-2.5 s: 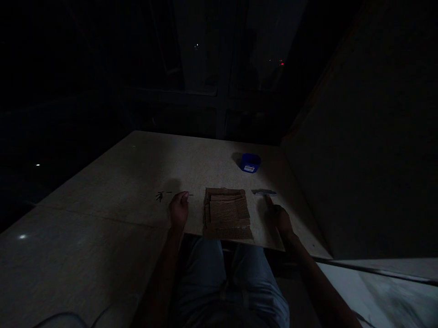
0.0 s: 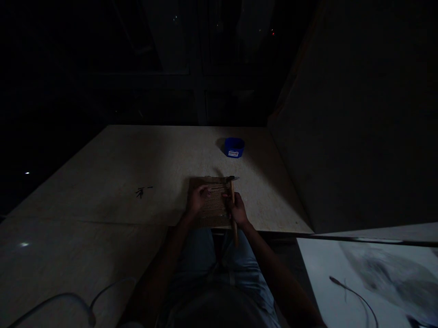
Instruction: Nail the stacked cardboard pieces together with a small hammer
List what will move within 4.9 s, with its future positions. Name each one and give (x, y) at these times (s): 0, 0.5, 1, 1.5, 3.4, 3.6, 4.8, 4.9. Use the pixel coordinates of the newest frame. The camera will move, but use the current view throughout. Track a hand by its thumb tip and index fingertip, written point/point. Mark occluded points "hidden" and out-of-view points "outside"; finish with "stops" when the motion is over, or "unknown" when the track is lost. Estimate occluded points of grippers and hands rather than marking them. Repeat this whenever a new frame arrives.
small wooden-handled hammer: (233, 198) (232, 198) (232, 198) (243, 202) hidden (247, 205) (232, 210) (231, 211)
brown cardboard piece: (214, 203) (214, 203) (212, 202) (213, 203) (220, 194) (218, 192) (210, 201) (209, 205)
left hand: (211, 188)/(209, 188) (213, 186)/(211, 186) (208, 186)/(205, 185) (204, 191)/(204, 190) (205, 182)/(208, 180) (207, 194)/(209, 191) (202, 210)/(203, 208) (201, 210)/(202, 209)
right hand: (227, 198)/(227, 196) (227, 199)/(226, 196) (227, 199)/(227, 197) (238, 202)/(243, 201) unknown

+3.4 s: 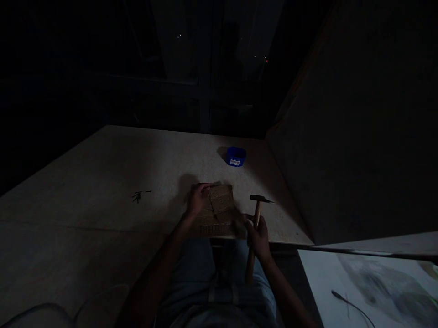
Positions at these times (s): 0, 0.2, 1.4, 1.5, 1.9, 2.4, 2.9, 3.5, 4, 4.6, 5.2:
small wooden-handled hammer: hidden (250, 214) (236, 218) (234, 219) (243, 219) (234, 204) (234, 206) (241, 202) (236, 203) (233, 206) (240, 206)
brown cardboard piece: (223, 201) (221, 200) (213, 209) (213, 212) (219, 218) stops
small dark nail: hidden hidden (206, 219) (205, 219) (209, 198) (219, 194) (220, 195) (217, 193) (217, 195) stops
left hand: (208, 189)/(211, 187) (209, 201)/(212, 198) (205, 217)/(206, 216) (204, 218)/(205, 216) (210, 200)/(212, 198) (218, 195)/(220, 193) (219, 197)/(222, 195) (219, 197)/(217, 187) (218, 199)/(217, 190) (218, 200)/(218, 193) (219, 199)/(218, 188)

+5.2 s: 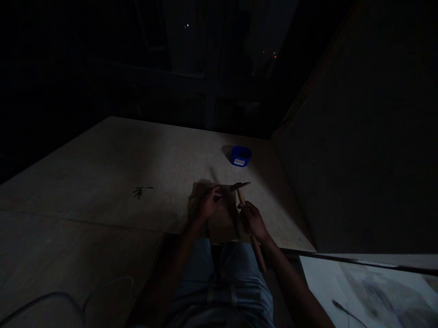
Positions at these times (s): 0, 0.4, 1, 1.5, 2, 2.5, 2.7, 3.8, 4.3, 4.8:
small wooden-handled hammer: (244, 209) (250, 216) (247, 221) (247, 223) (243, 220) (237, 218) (237, 219) (238, 208) (236, 208) (235, 210)
small dark nail: hidden hidden hidden (136, 196) (205, 192) (220, 194) stops
left hand: (221, 199)/(221, 188) (151, 191)/(148, 186) unknown
right hand: (240, 204)/(239, 210) (247, 213)/(246, 217) (243, 218)/(242, 222) (243, 220)/(243, 225) (239, 215)/(240, 221) (234, 212)/(235, 220) (234, 212)/(234, 219) (231, 203)/(230, 209) (229, 205)/(228, 210) (228, 206)/(227, 210)

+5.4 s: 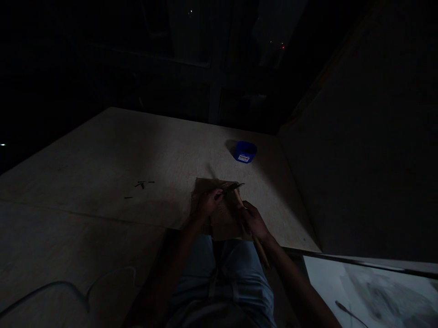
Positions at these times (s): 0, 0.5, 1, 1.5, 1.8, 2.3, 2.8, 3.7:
small wooden-handled hammer: (243, 209) (252, 219) (251, 226) (249, 223) (248, 217) (243, 219) (243, 219) (242, 206)
small dark nail: (129, 198) (129, 198) (115, 199) (136, 191) (188, 191) (221, 190) (223, 192) (220, 193)
left hand: (222, 196)/(224, 192) (181, 192)/(180, 184) (125, 202)/(127, 196) (142, 195)/(147, 192) (188, 192)/(193, 189) (218, 193)/(222, 191) (220, 194)/(223, 192) (219, 196)/(219, 184)
right hand: (237, 205)/(236, 210) (249, 216)/(248, 221) (248, 223)/(247, 227) (244, 221)/(246, 225) (243, 213)/(244, 217) (238, 213)/(237, 217) (239, 214)/(237, 219) (235, 204)/(234, 208)

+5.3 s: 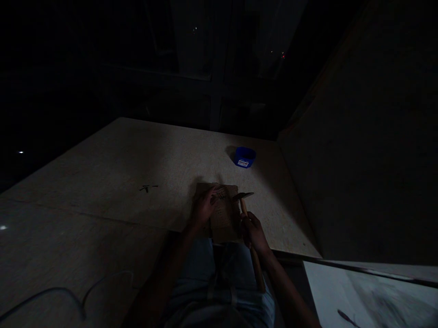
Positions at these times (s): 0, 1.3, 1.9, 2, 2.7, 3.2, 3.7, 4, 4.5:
small wooden-handled hammer: (246, 219) (247, 224) (241, 225) (241, 224) (241, 223) (243, 220) (235, 209) stops
right hand: (242, 214)/(242, 220) (242, 219)/(242, 224) (237, 219)/(236, 225) (237, 220)/(236, 225) (237, 218)/(237, 225) (237, 215)/(236, 221) (229, 205)/(227, 210) stops

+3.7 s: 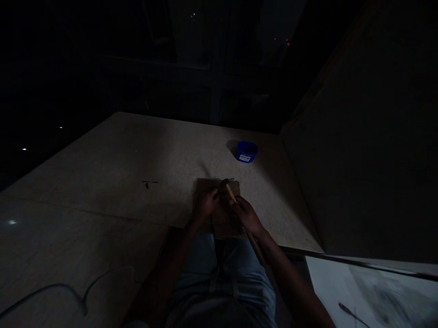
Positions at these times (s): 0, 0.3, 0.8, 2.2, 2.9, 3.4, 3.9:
small wooden-handled hammer: (237, 205) (236, 205) (236, 204) (252, 219) (247, 225) stops
small dark nail: hidden hidden hidden hidden (147, 186) (142, 189) (194, 186)
left hand: (219, 195)/(222, 190) (218, 195)/(221, 191) (219, 196)/(221, 190) (211, 195)/(211, 184) (148, 187)/(147, 186) (140, 192)/(145, 188) (195, 188)/(195, 185)
right hand: (230, 201)/(229, 206) (230, 201)/(228, 204) (230, 201)/(227, 203) (248, 214)/(248, 221) (243, 222)/(243, 227) stops

